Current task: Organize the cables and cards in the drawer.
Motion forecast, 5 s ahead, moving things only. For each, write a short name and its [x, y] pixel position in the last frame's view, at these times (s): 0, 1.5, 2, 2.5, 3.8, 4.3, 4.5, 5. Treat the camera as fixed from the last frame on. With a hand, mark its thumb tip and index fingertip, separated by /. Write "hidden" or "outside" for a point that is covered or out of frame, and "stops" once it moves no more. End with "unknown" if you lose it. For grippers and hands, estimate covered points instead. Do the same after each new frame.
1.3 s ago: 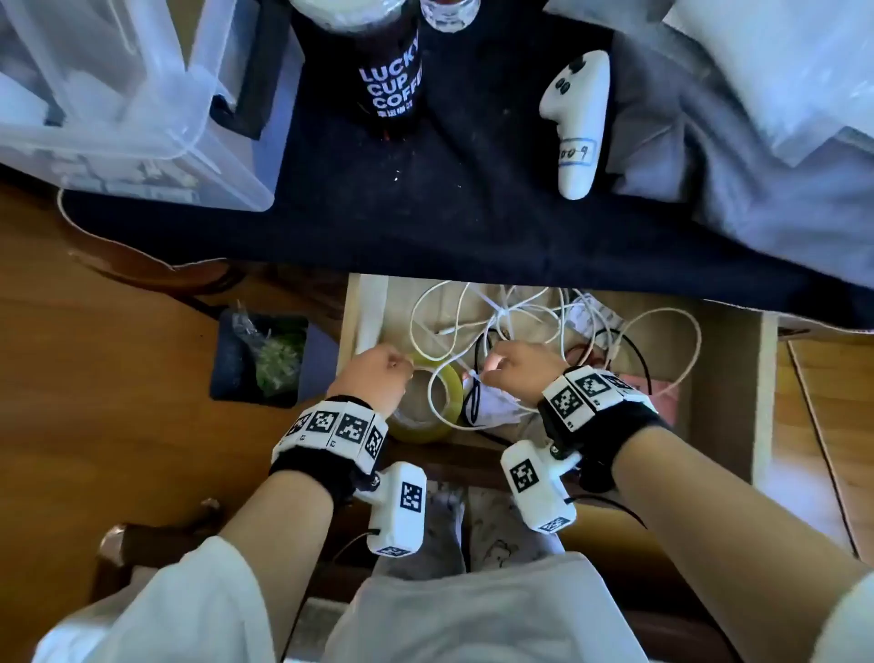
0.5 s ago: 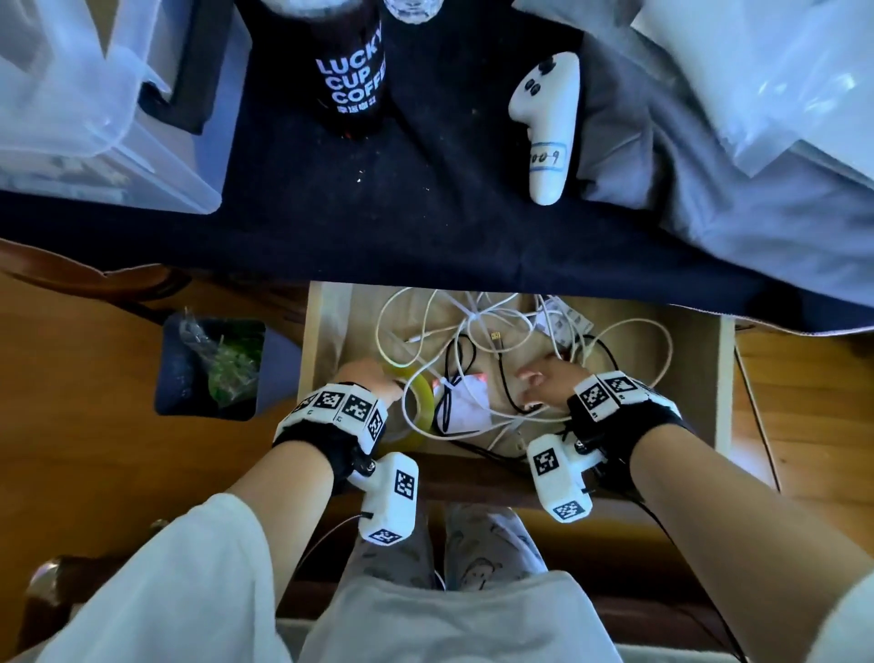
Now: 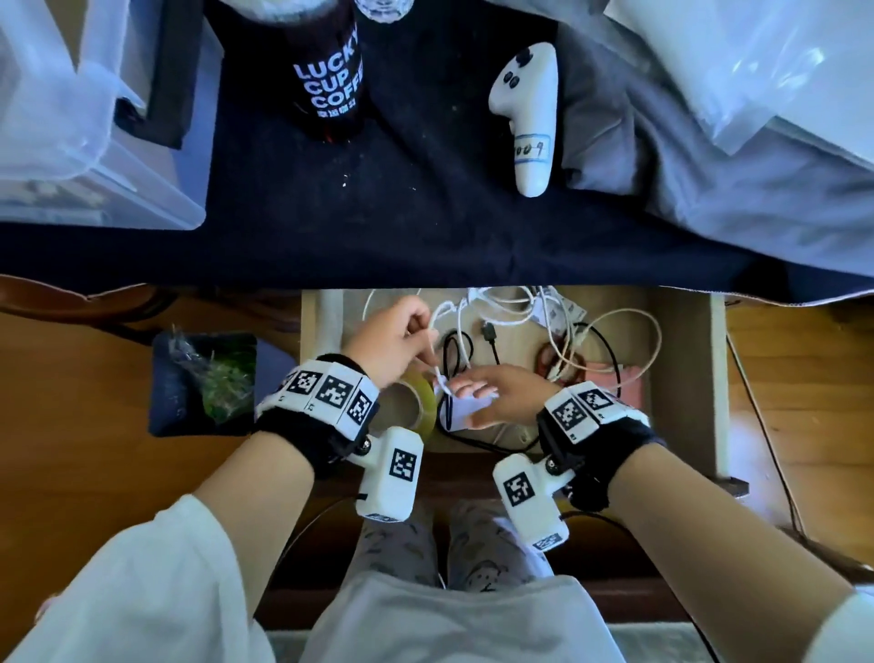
black cable: [455, 376] [461, 377] [473, 328] [458, 371] [577, 426] stops
tangled white cables: [478, 314] [582, 322] [535, 340] [561, 346] stops
white card: [556, 312] [556, 312] [556, 312] [556, 312] [498, 346] [473, 353] [463, 357] [457, 363]
left hand: [430, 328]/[429, 330] [455, 373]/[455, 368] [479, 361]/[471, 323] [437, 296]/[442, 306] [517, 332]/[525, 311] [487, 339]/[493, 326] [480, 341]/[480, 325] [474, 349]/[476, 332]
right hand: [466, 421]/[447, 390] [566, 310]/[576, 309] [478, 378]/[469, 350] [569, 320]/[586, 298] [619, 362]/[615, 345] [591, 387]/[623, 353] [602, 394]/[611, 369] [608, 378]/[614, 370]

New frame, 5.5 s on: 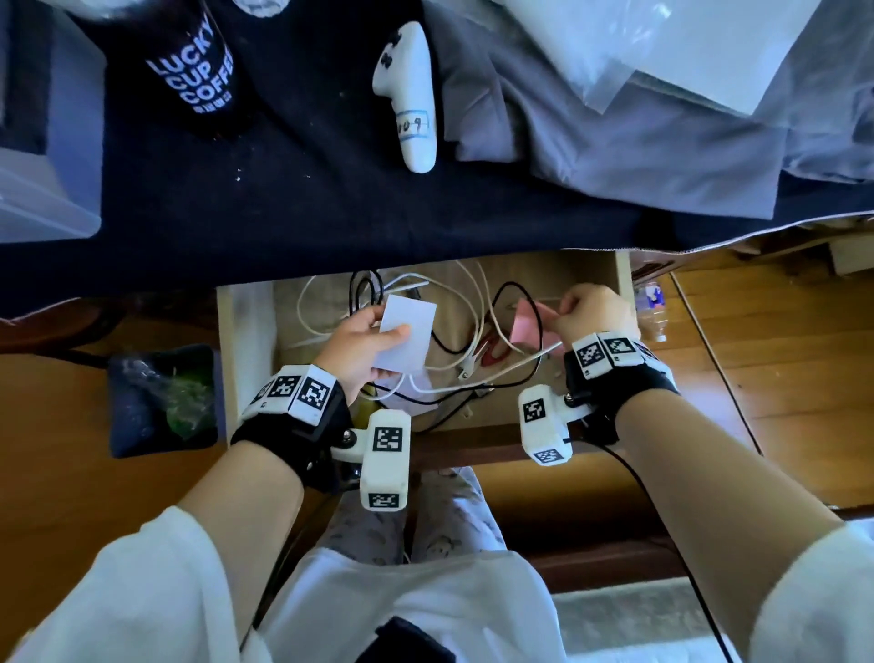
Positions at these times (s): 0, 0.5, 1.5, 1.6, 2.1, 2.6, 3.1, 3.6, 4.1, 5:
black cable: [444, 387] [444, 387] [444, 387] [444, 387] [444, 387] [338, 304] [481, 270] [498, 274] stops
tangled white cables: [451, 314] [451, 314] [451, 314] [451, 314] [451, 314] [404, 309] [443, 282] [475, 282] stops
white card: [404, 335] [417, 324] [364, 314] [358, 317] [324, 326] [302, 326] [315, 340] [314, 351] [303, 344] [320, 317]
pink card: [534, 325] [576, 293] [404, 300] [385, 308] [343, 318] [323, 316] [336, 330] [335, 339] [325, 331] [342, 305]
lilac and pink cards: [410, 394] [410, 394] [410, 394] [410, 394] [410, 394] [410, 394] [410, 394] [414, 352] [390, 328] [358, 323]
left hand: [408, 328]/[406, 311] [416, 312]/[425, 307] [350, 307]/[358, 304] [344, 310]/[349, 307] [306, 315]/[311, 309] [283, 313]/[291, 305] [299, 324]/[304, 322] [300, 335]/[304, 330] [284, 327]/[292, 322] [298, 301]/[329, 296]
right hand: [540, 309]/[558, 319] [582, 281]/[600, 314] [415, 307]/[405, 283] [390, 315]/[396, 302] [426, 377]/[425, 393] [388, 423]/[395, 421] [435, 320]/[443, 285] [432, 366]/[419, 310] [411, 331]/[418, 322] [373, 353]/[387, 325]

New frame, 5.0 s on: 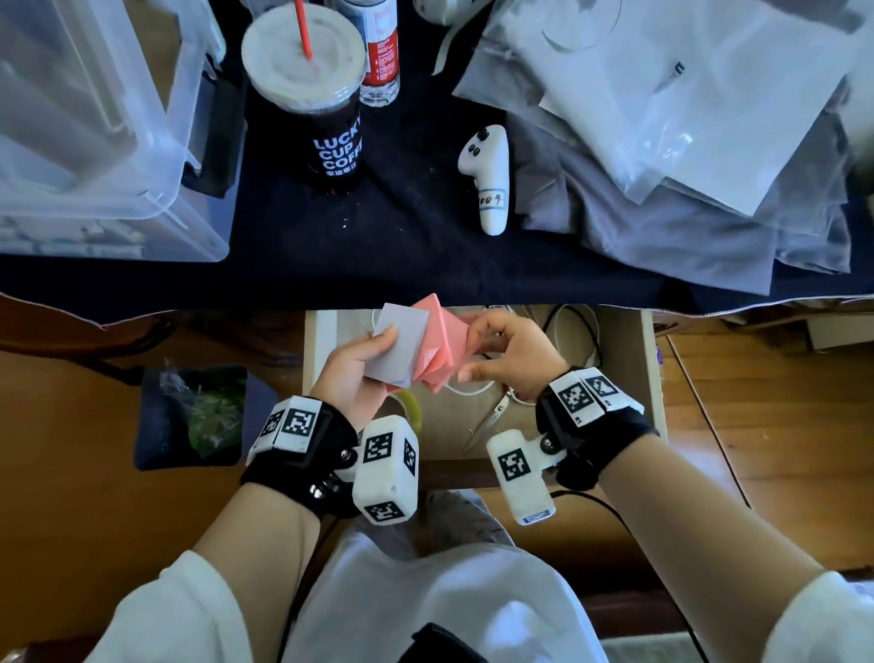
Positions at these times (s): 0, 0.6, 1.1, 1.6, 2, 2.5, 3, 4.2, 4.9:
white card: [397, 344] [400, 337] [409, 345] [411, 348] [398, 362] [393, 366] [453, 404] [432, 430] [432, 430]
pink card: [432, 335] [432, 332] [442, 344] [449, 349] [428, 362] [424, 363] [477, 396] [459, 425] [459, 425]
lilac and pink cards: [453, 350] [455, 334] [461, 352] [466, 352] [441, 381] [400, 407] [477, 406] hidden hidden
left hand: [401, 329]/[414, 328] [396, 325]/[400, 313] [404, 334]/[407, 324] [397, 330]/[406, 321] [387, 344]/[395, 347] [385, 349]/[400, 363] [390, 391]/[390, 401] [425, 381]/[432, 377] [450, 388]/[446, 392]
right hand: [453, 376]/[471, 354] [457, 356]/[466, 326] [440, 338]/[452, 321] [439, 357]/[433, 324] [430, 342]/[415, 334] [424, 342]/[416, 330] [460, 403]/[461, 377] [509, 419]/[495, 416] [509, 409]/[492, 400]

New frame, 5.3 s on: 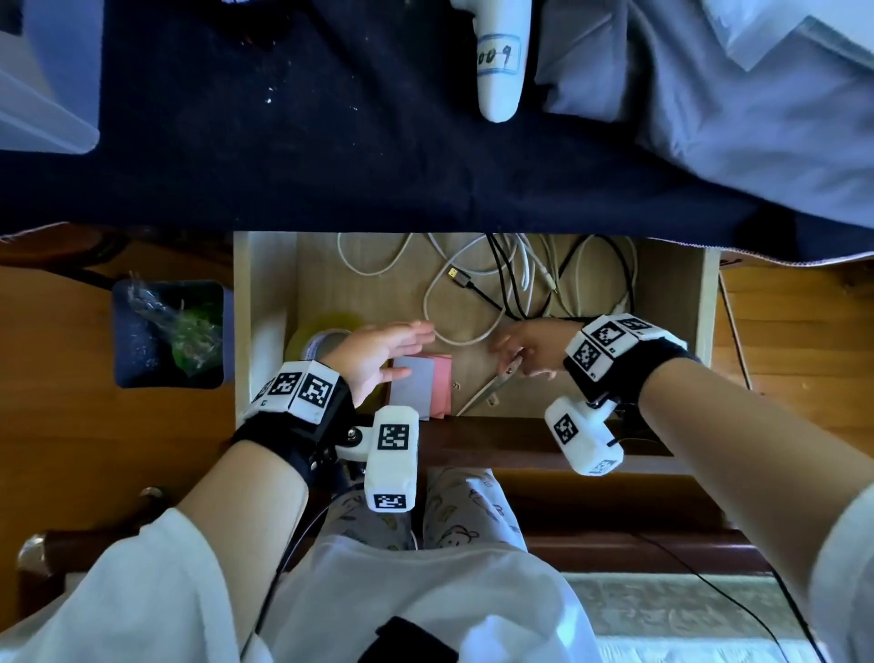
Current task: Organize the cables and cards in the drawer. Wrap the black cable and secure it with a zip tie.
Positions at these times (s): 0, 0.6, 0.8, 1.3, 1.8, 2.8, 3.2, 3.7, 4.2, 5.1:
black cable: [526, 280] [526, 280] [526, 280] [526, 280] [546, 262] [548, 268] [548, 268] [538, 273] [634, 269] [495, 269]
red-handled scissors: [508, 370] [515, 359] [515, 348] [524, 305] [453, 306] [553, 452] stops
left hand: [415, 324]/[433, 324] [411, 307]/[434, 300] [419, 309]/[438, 300] [480, 310]/[489, 291] [385, 299]/[403, 293] [532, 373]/[502, 387] [494, 299]/[511, 304] [460, 303]/[482, 305] [523, 288]/[540, 285] [447, 240]/[496, 179]
right hand: [527, 365]/[502, 374] [525, 326]/[505, 303] [539, 333]/[525, 306] [529, 317]/[537, 294] [604, 319]/[571, 288] [647, 376]/[627, 350] [592, 320]/[582, 295] [560, 291]/[561, 265] [659, 280]/[695, 300] [612, 243]/[653, 287]

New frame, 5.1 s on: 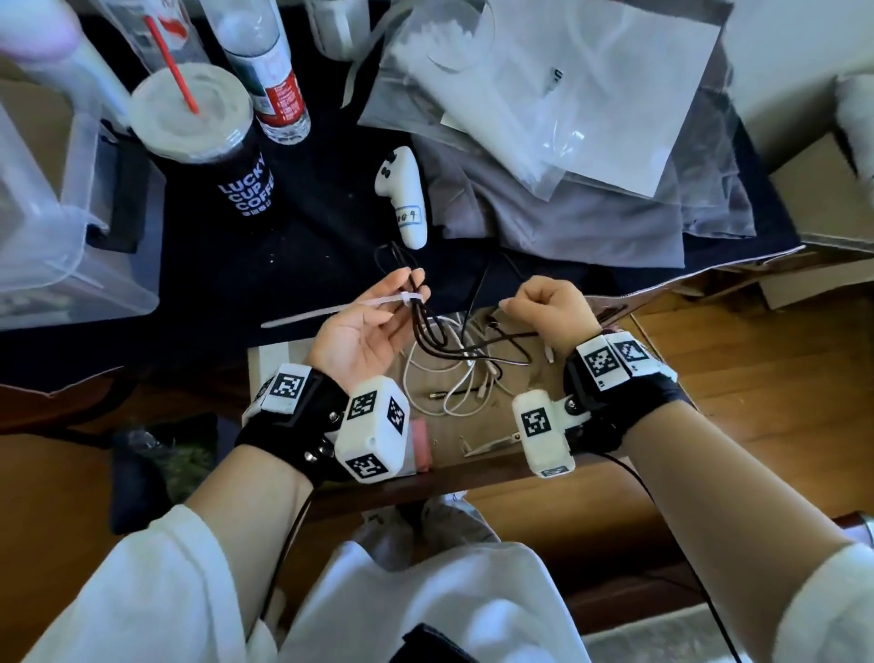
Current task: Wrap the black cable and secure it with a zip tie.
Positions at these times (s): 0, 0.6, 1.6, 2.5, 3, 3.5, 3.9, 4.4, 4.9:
black cable: [430, 328] [439, 338] [400, 327] [422, 290] [417, 292] [395, 320] [380, 341] [321, 330] [301, 345]
white zip tie: [358, 305] [357, 329] [356, 318] [391, 311] [371, 327] [377, 325] [346, 336] [388, 236] [332, 215]
left hand: [398, 316]/[415, 277] [419, 319]/[433, 292] [377, 291]/[395, 309] [405, 285]/[404, 308] [397, 297]/[403, 313] [377, 292]/[379, 304] [357, 296]/[361, 313] [296, 311]/[317, 315] [281, 327]/[298, 331]
right hand: [497, 301]/[521, 319] [428, 311]/[433, 305] [409, 313]/[412, 319] [424, 311]/[436, 314] [407, 325]/[448, 329] [417, 309]/[426, 321] [399, 296]/[439, 328] [439, 230]/[440, 267] [391, 262]/[370, 225]

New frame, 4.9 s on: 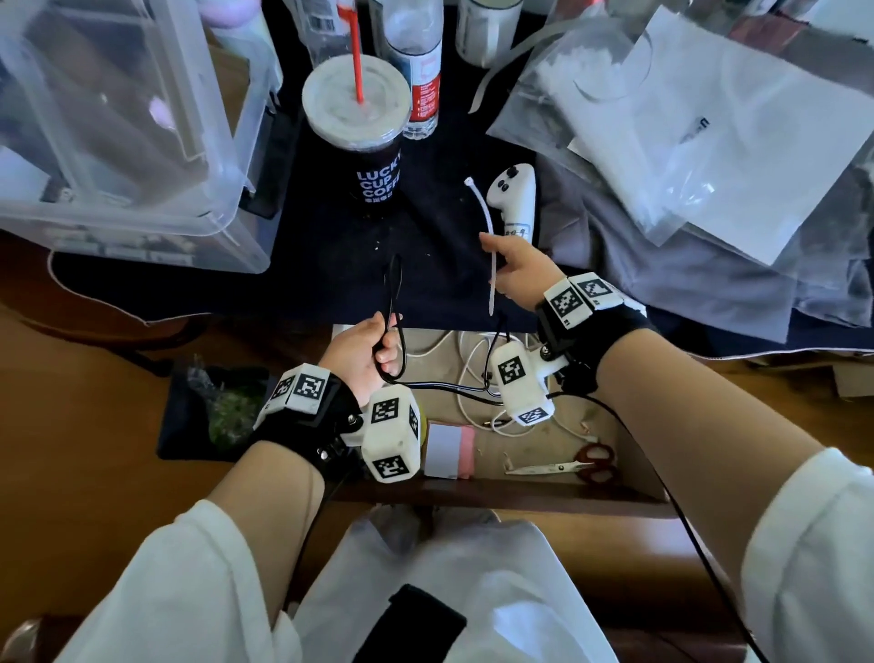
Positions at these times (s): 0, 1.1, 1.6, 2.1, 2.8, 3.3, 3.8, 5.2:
black cable: [391, 335] [458, 336] [461, 344] [537, 305] [602, 294] [595, 284] [614, 263] [560, 347]
white zip tie: [490, 235] [553, 317] stops
left hand: [375, 313]/[393, 322] [444, 304]/[455, 308] [439, 304]/[456, 316] [555, 338]/[584, 336] [569, 318]/[581, 345] [573, 280]/[583, 302] [570, 254]/[591, 266] [530, 295]/[528, 328]
right hand: [493, 276]/[479, 235] [518, 419]/[509, 405] [557, 346]/[561, 341] [594, 276]/[587, 286] [653, 265]/[658, 265] [559, 342]/[560, 321] [583, 320]/[591, 319] [562, 372]/[577, 301]

